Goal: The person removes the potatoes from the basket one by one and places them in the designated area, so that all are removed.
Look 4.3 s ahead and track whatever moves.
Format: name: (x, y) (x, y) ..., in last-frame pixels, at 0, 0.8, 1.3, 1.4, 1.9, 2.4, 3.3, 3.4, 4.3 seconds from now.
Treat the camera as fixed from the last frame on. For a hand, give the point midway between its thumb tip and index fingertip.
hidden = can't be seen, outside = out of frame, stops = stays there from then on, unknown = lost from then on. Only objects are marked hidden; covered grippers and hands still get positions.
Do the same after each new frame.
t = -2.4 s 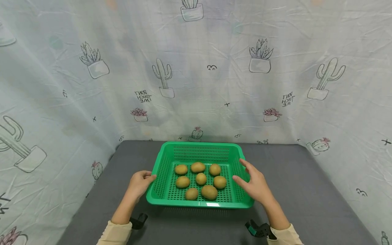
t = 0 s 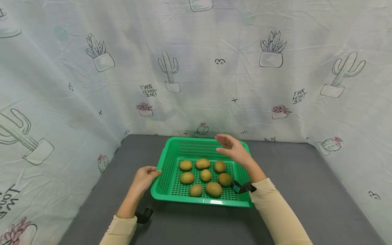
round yellow-brown potato: (220, 167) (220, 167) (220, 167) (220, 167) (220, 167) (220, 167) (220, 167) (220, 167) (218, 156)
right hand: (215, 142) (216, 151) (218, 156) (218, 157) (218, 161) (218, 164) (217, 166) (217, 166) (215, 156)

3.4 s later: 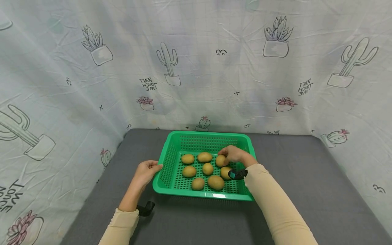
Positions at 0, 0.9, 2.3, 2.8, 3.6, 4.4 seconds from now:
round yellow-brown potato: (222, 161) (219, 150) (238, 134) (258, 138) (269, 156) (265, 162)
right hand: (218, 160) (217, 150) (237, 134) (257, 136) (269, 154) (267, 160)

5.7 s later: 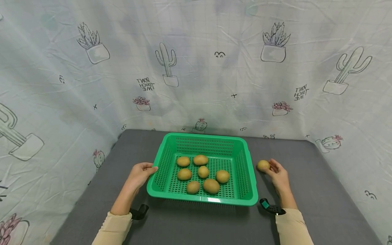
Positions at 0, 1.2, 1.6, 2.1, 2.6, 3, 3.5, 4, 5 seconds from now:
right hand: (268, 164) (266, 153) (264, 149) (248, 148) (234, 150) (224, 151) (219, 156) (217, 163) (219, 174)

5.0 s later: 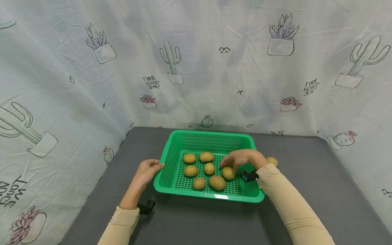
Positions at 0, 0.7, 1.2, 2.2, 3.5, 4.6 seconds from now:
round yellow potato: (228, 174) (228, 174) (228, 173) (224, 165) (235, 144) (267, 147)
right hand: (225, 171) (225, 173) (225, 173) (220, 165) (232, 144) (267, 146)

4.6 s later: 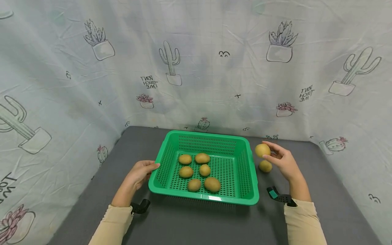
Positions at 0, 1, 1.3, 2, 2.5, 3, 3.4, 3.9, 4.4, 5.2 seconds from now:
round yellow potato: (263, 150) (280, 164) (281, 167) stops
right hand: (263, 149) (282, 162) (283, 165) (283, 166) (286, 165) (289, 160) (282, 153) (268, 147) (251, 146) (231, 140)

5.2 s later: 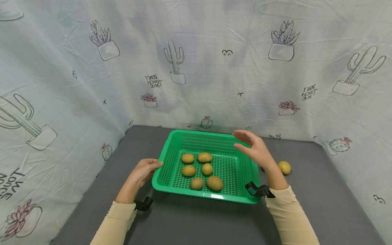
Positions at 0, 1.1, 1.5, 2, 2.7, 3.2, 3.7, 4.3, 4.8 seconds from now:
oblong yellow-brown potato: (205, 157) (205, 157) (205, 157) (205, 157) (205, 157) (205, 157) (205, 155) (205, 151) (204, 146)
right hand: (234, 139) (205, 132) (203, 140) (203, 150) (202, 157) (201, 157) (202, 155) (201, 151) (200, 146)

